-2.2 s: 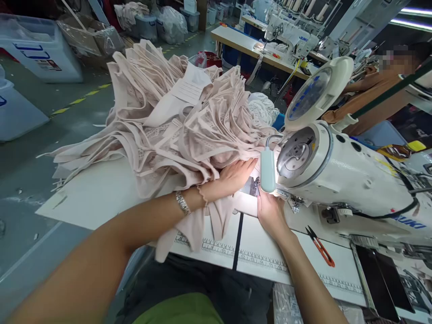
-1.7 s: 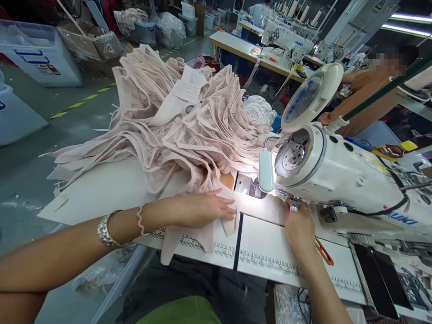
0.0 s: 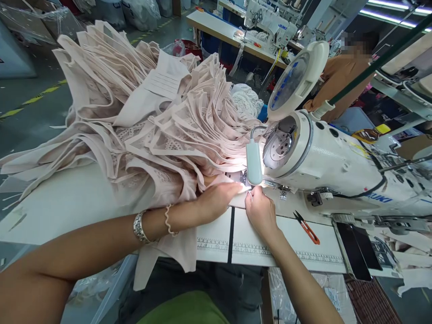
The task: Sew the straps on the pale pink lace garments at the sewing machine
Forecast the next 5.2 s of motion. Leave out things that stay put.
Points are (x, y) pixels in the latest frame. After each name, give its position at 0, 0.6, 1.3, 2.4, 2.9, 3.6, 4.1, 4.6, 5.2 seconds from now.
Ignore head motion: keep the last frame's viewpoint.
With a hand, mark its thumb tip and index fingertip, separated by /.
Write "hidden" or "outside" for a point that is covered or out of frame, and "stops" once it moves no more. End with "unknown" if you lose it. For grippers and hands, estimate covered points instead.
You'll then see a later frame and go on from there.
pale pink lace garment: (217, 181) (216, 186) (216, 181) (216, 179) (216, 178) (222, 173) (222, 173) (222, 176) (221, 177)
left hand: (233, 193)/(245, 192) (238, 203)/(244, 200) (242, 201)/(245, 199) (241, 197)/(245, 195) (243, 194)/(244, 192) (225, 191)/(235, 192) (236, 190)/(238, 189) (238, 193)/(234, 199) (238, 191)/(234, 197)
right hand: (252, 195)/(250, 196) (247, 203)/(247, 197) (253, 196)/(244, 186) (259, 196)/(245, 185) (257, 193)/(244, 185) (258, 194)/(243, 188) (253, 195)/(246, 190) (250, 193)/(246, 201) (256, 198)/(246, 194)

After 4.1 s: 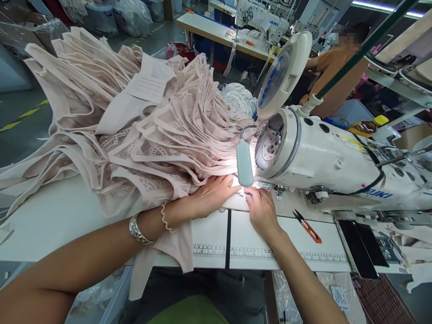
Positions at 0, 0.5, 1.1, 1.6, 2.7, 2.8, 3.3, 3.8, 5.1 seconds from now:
pale pink lace garment: (216, 176) (215, 178) (215, 180) (216, 177) (217, 174) (218, 172) (216, 169) (219, 165) (219, 165)
left hand: (232, 191)/(235, 190) (234, 194)/(230, 202) (234, 192)/(230, 199) (230, 197)/(230, 197) (232, 192)/(235, 186) (231, 190)/(232, 190) (229, 187)/(228, 188) (232, 179)/(236, 179) (233, 179)/(237, 176)
right hand: (249, 196)/(243, 191) (246, 195)/(242, 203) (253, 199)/(241, 196) (255, 200)/(239, 199) (255, 197)/(240, 190) (254, 197)/(239, 188) (255, 195)/(245, 184) (252, 191)/(242, 189) (255, 197)/(243, 184)

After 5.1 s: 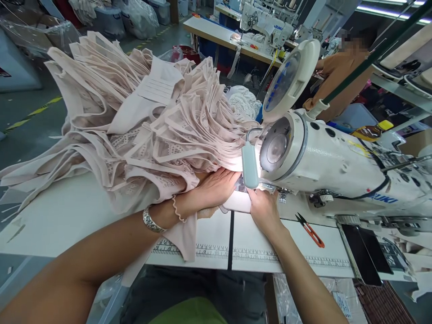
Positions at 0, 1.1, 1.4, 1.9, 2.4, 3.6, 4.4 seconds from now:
pale pink lace garment: (184, 236) (184, 236) (190, 207) (205, 184) (214, 182) (209, 186) (213, 189)
left hand: (236, 180)/(241, 177) (236, 183)/(234, 188) (175, 198)/(186, 199) (215, 207)/(229, 210) (217, 200)/(234, 204) (233, 196)/(243, 197) (237, 205)/(244, 198)
right hand: (258, 199)/(246, 186) (250, 192)/(248, 185) (276, 189)/(276, 193) (278, 195)/(275, 192) (254, 202)/(252, 205) (249, 196)/(249, 199) (248, 202)/(247, 198)

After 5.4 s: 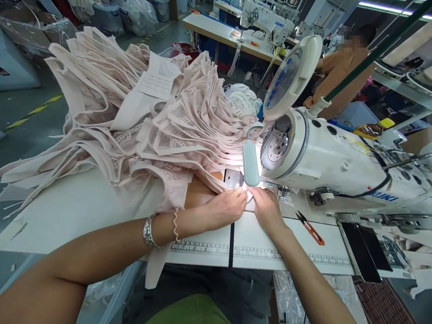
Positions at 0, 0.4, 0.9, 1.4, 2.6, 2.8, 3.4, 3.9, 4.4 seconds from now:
pale pink lace garment: (213, 182) (213, 181) (212, 181) (212, 180) (216, 175) (216, 173) (217, 177) stops
left hand: (241, 200)/(247, 194) (240, 200)/(247, 195) (239, 197)/(244, 194) (239, 195)/(245, 193) (233, 190)/(237, 190) (234, 190)/(237, 187) (237, 194)/(236, 200) (235, 192)/(234, 199) (236, 191)/(233, 198)
right hand: (259, 196)/(244, 186) (258, 195)/(244, 186) (258, 195)/(244, 186) (259, 196)/(244, 186) (257, 196)/(248, 190) (256, 195)/(248, 190) (247, 195)/(245, 202) (251, 196)/(245, 197) (258, 200)/(244, 197)

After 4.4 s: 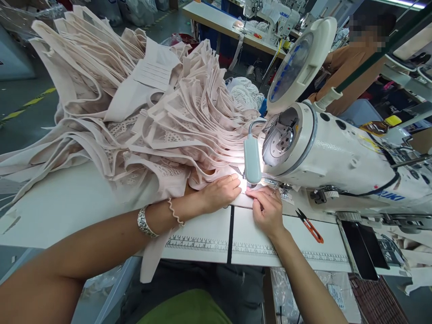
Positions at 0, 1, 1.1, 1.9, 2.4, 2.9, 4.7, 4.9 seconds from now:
pale pink lace garment: (216, 174) (218, 171) (217, 170) (219, 167) (219, 163) (220, 159) (222, 158) (223, 156)
left hand: (236, 187)/(233, 194) (228, 189)/(238, 193) (227, 189)/(236, 194) (238, 186)/(244, 174) (235, 182)/(237, 177) (237, 177)/(239, 179) (235, 176)/(236, 182) (234, 176)/(233, 183)
right hand: (258, 197)/(244, 194) (258, 197)/(243, 195) (259, 198)/(243, 195) (257, 194)/(243, 183) (257, 190)/(252, 177) (259, 190)/(246, 185) (258, 192)/(246, 179) (258, 191)/(246, 179)

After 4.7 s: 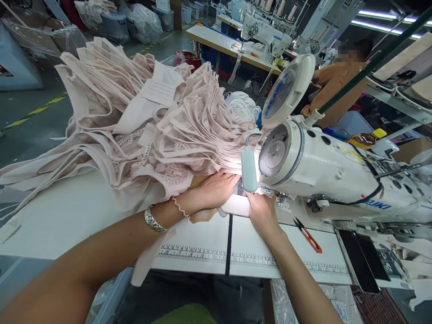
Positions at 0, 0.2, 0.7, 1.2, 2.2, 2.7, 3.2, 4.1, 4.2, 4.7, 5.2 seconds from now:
pale pink lace garment: (221, 167) (222, 165) (217, 153) (218, 165) hidden hidden hidden hidden hidden hidden hidden
pale pink lace garment: (174, 183) (174, 183) (174, 183) (167, 207) (204, 184) (207, 181) (208, 185) (210, 190) (209, 190) (211, 189) (210, 185)
left hand: (234, 185)/(234, 190) (232, 185)/(231, 191) (229, 171)/(234, 168) (142, 203)/(157, 203) (212, 201)/(222, 203) unknown
right hand: (256, 201)/(244, 188) (256, 200)/(244, 188) (247, 194)/(242, 186) (285, 210)/(284, 207) (250, 205)/(247, 207) (253, 204)/(248, 203) unknown

